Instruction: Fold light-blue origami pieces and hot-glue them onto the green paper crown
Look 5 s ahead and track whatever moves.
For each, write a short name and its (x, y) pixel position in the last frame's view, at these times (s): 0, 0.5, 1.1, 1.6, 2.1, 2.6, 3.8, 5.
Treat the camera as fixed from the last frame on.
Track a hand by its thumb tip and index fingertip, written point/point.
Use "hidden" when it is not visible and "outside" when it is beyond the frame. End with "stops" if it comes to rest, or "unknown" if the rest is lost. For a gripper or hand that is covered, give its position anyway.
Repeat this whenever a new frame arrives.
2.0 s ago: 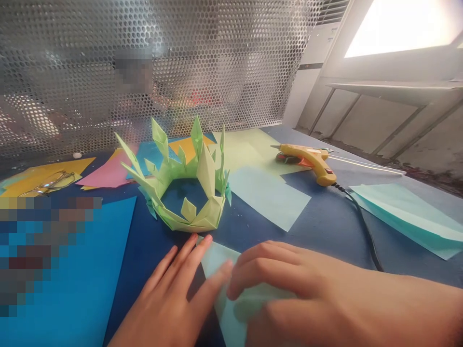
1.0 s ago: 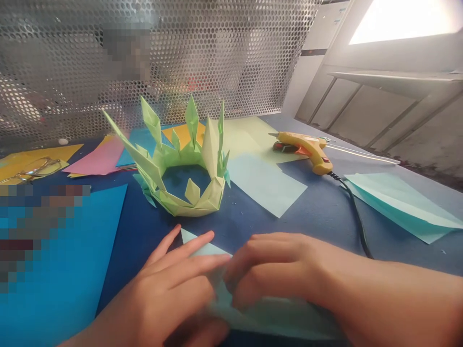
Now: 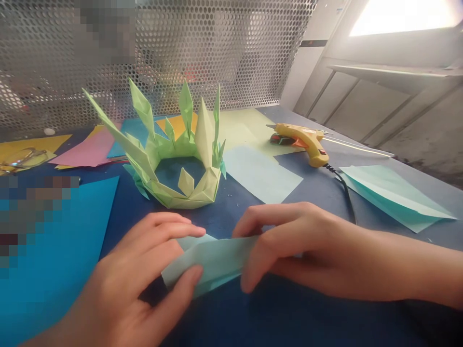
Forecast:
light-blue origami paper: (217, 260) (213, 261) (212, 262) (216, 260) (209, 255) (209, 256) (209, 258) (216, 258)
left hand: (191, 261)/(192, 277) (195, 264)/(201, 281) (195, 265)/(212, 250) (191, 264)/(227, 264) (180, 279)/(229, 259) (186, 290)/(230, 257) (182, 278)/(237, 254) (180, 281)/(224, 290)
right hand: (250, 257)/(247, 297) (245, 269)/(237, 290) (238, 260)/(228, 284) (243, 260)/(223, 286) (243, 266)/(218, 289) (243, 263)/(217, 289) (243, 270)/(227, 288) (262, 252)/(239, 286)

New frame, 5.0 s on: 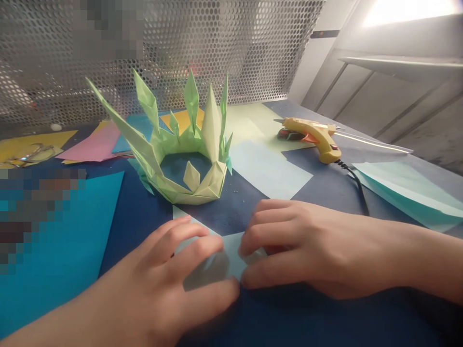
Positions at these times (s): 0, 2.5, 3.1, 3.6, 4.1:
light-blue origami paper: (223, 255) (221, 261) (224, 268) (245, 315) (245, 332)
left hand: (186, 278)/(231, 288) (155, 281)/(158, 323) (175, 282)/(212, 226) (219, 320)/(184, 328) unknown
right hand: (273, 251)/(247, 285) (286, 250)/(319, 293) (253, 282)/(214, 255) unknown

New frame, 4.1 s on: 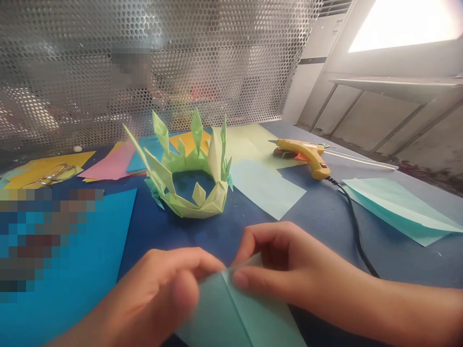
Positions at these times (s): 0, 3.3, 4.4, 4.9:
light-blue origami paper: (239, 313) (234, 291) (233, 291) (237, 287)
left hand: (221, 282)/(220, 297) (217, 264)/(208, 232) (213, 288)/(222, 267) (228, 322)/(223, 268)
right hand: (226, 312)/(245, 284) (235, 252)/(230, 237) (240, 250)/(229, 262) (242, 257)/(230, 266)

